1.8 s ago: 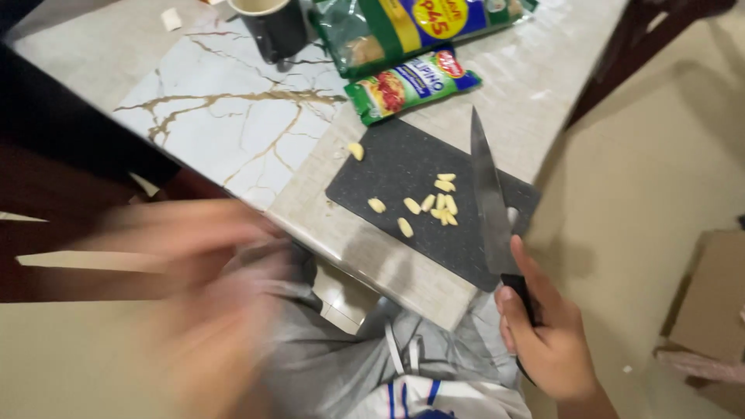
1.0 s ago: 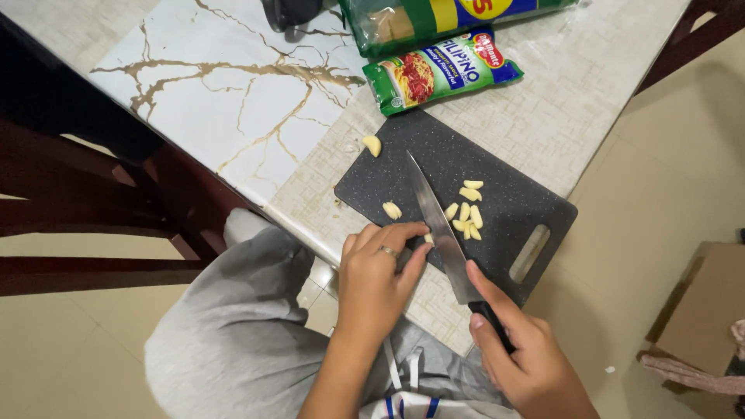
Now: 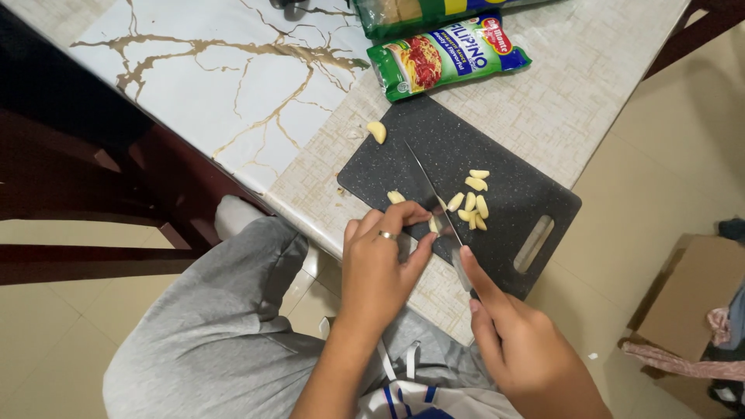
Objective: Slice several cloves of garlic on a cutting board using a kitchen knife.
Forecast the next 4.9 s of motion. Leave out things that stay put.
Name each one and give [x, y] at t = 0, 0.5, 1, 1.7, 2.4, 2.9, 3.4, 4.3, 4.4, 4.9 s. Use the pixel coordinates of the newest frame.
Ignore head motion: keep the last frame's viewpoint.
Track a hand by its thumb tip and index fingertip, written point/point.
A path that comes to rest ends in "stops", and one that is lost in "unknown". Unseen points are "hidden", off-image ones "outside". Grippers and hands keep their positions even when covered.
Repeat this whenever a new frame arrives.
kitchen knife with black handle: [454, 239] [475, 271] [485, 264] [558, 239] [554, 241] [547, 241] [553, 243] [553, 243] [551, 243] [546, 247]
peeled garlic piece: [434, 226] [435, 225] [439, 224] [438, 231] [448, 238] [445, 239] [460, 241] hidden hidden hidden
peeled garlic piece: [396, 197] [396, 197] [396, 197] [396, 197] [396, 197] [396, 197] hidden hidden hidden [400, 212]
left hand: [432, 240]/[421, 212] [434, 239]/[421, 209] [434, 236]/[425, 210] [436, 247]/[445, 208] [426, 246]/[440, 232] [432, 255]/[439, 239] [450, 246]/[458, 231] [426, 218]/[418, 213] [424, 215]/[416, 211] [395, 199]/[392, 198]
right hand: [467, 312]/[467, 247] [511, 339]/[498, 283] [528, 329]/[515, 277] [584, 306]/[581, 245] [580, 301]/[578, 244] [574, 302]/[573, 246] [577, 304]/[577, 246] [578, 306]/[578, 249] [578, 306]/[576, 250] [573, 306]/[570, 252]

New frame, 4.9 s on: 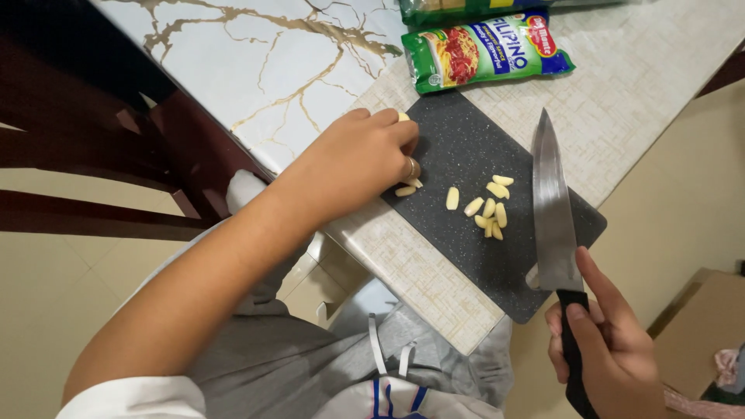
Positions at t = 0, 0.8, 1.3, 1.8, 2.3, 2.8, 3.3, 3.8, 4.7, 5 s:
kitchen knife with black handle: [558, 249] [557, 250] [574, 252] [575, 242] [554, 242] [549, 241] [466, 243] [455, 242] stops
peeled garlic piece: [405, 191] [449, 172] [478, 184] [472, 178] [466, 171] stops
peeled garlic piece: [474, 206] [474, 206] [474, 206] [465, 211] [456, 216] [448, 221] [422, 203] [419, 201] stops
left hand: [402, 177]/[399, 176] [443, 170]/[443, 163] [490, 176]/[471, 170] [475, 201]/[477, 196] [464, 225]/[455, 221] [442, 235]/[449, 216] [423, 221]/[422, 185] [422, 218]/[405, 196] stops
right hand: [578, 314]/[583, 257] [573, 314]/[582, 257] [586, 315]/[596, 261] [586, 307]/[599, 254] [564, 310]/[579, 254] [558, 311]/[573, 253] [481, 311]/[480, 251] [470, 304]/[468, 249] stops

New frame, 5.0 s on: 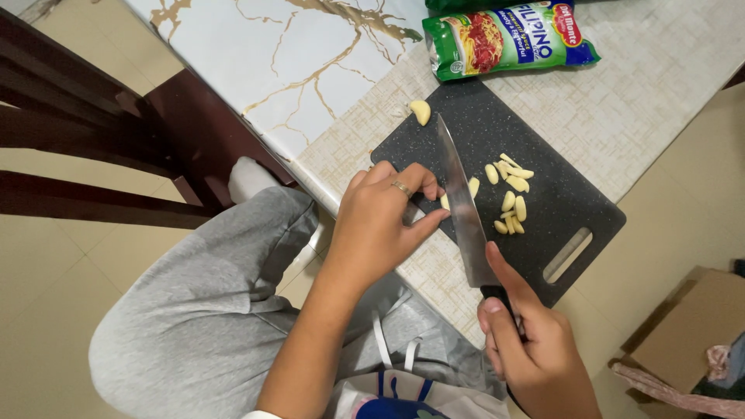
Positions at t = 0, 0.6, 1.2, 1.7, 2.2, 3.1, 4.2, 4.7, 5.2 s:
kitchen knife with black handle: [474, 244] [470, 239] [465, 233] [553, 233] [566, 237] [509, 233] [486, 231] [481, 226] [547, 241]
peeled garlic piece: [474, 187] [474, 187] [474, 187] [474, 187] [474, 187] [454, 187] [455, 195] stops
left hand: [444, 216]/[429, 195] [439, 215]/[424, 196] [435, 210]/[419, 191] [448, 215]/[444, 184] [480, 233]/[499, 208] [455, 208]/[454, 187] [453, 215]/[448, 171] [450, 210]/[434, 170] [452, 211]/[445, 171]
right hand: [487, 303]/[486, 247] [486, 302]/[489, 255] [482, 305]/[482, 239] [566, 307]/[576, 244] [576, 306]/[590, 245] [521, 295]/[528, 234] [501, 290]/[503, 228] [502, 298]/[493, 222] [564, 309]/[568, 248]

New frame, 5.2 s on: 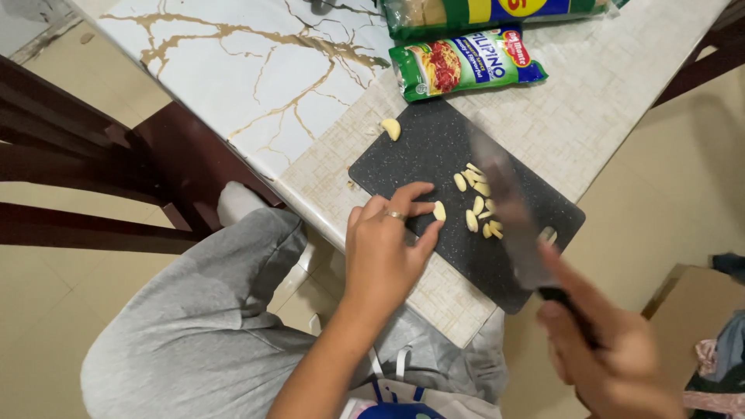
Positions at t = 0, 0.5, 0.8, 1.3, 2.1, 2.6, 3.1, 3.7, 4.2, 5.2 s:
kitchen knife with black handle: [526, 250] [628, 230] [629, 237] [607, 241] [553, 246] [496, 256] [493, 250] [481, 251] stops
small garlic piece: hidden hidden hidden [468, 186] [453, 209] [445, 201] [451, 205] [451, 206] [451, 204] [445, 208]
left hand: [438, 225]/[429, 188] [479, 193]/[490, 172] [484, 180]/[479, 179] [476, 204]/[476, 201] [446, 216]/[441, 211] [434, 219]/[431, 207] [448, 218]/[447, 196] [446, 219]/[445, 201] [446, 218]/[444, 201] [444, 222]/[437, 204]
right hand: [546, 314]/[545, 256] [630, 307]/[660, 248] [630, 310]/[658, 254] [613, 306]/[634, 251] [563, 316]/[577, 258] [510, 316]/[513, 259] [507, 313]/[509, 260] [491, 309]/[490, 258] [487, 308]/[494, 256] [484, 306]/[489, 253]

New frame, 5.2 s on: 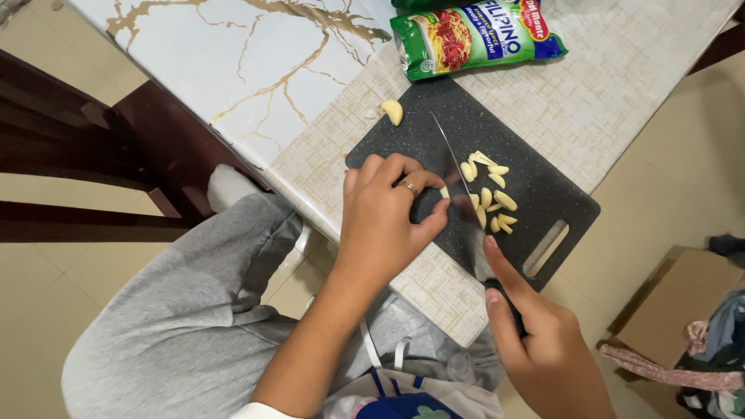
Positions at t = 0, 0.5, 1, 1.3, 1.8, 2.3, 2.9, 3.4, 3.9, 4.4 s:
kitchen knife with black handle: [477, 235] [472, 235] [465, 229] [466, 232] [523, 239] [589, 223] [592, 221] [595, 218] [545, 227] [515, 233]
peeled garlic piece: [497, 179] [497, 179] [497, 179] [497, 179] [497, 179] [497, 179] hidden hidden [448, 194] [452, 196]
left hand: [443, 207]/[436, 188] [442, 209]/[438, 192] [443, 209]/[438, 189] [440, 206]/[436, 188] [442, 199]/[440, 184] [461, 216]/[462, 190] [500, 164]/[504, 157] [499, 154]/[496, 153] [449, 204]/[444, 188] [440, 204]/[439, 191]
right hand: [485, 295]/[491, 239] [483, 309]/[484, 239] [469, 306]/[468, 237] [479, 299]/[476, 231] [533, 302]/[549, 229] [585, 291]/[613, 230] [591, 285]/[617, 226] [592, 283]/[616, 227] [553, 300]/[566, 235] [522, 298]/[528, 233]

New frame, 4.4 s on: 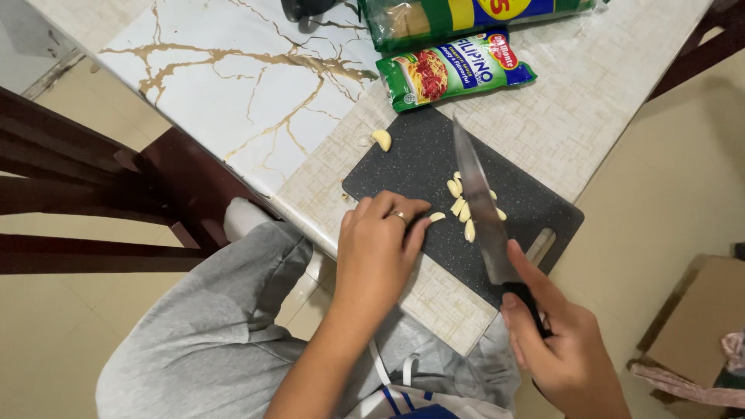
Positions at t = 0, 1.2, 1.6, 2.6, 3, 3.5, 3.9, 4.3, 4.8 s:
kitchen knife with black handle: [497, 248] [463, 246] [463, 246] [461, 244] [511, 246] [552, 231] [554, 233] [554, 237] [560, 236]
left hand: [425, 224]/[424, 212] [433, 229]/[423, 217] [436, 233]/[426, 218] [435, 233]/[427, 219] [441, 229]/[435, 217] [459, 224]/[460, 209] [487, 244]/[479, 176] [496, 240]/[503, 198] [374, 154]/[387, 125]
right hand: [509, 309]/[510, 247] [477, 298]/[474, 243] [477, 300]/[474, 248] [473, 310]/[468, 245] [522, 304]/[528, 243] [554, 294]/[572, 236] [557, 296]/[575, 239] [557, 295]/[576, 239] [561, 297]/[584, 243]

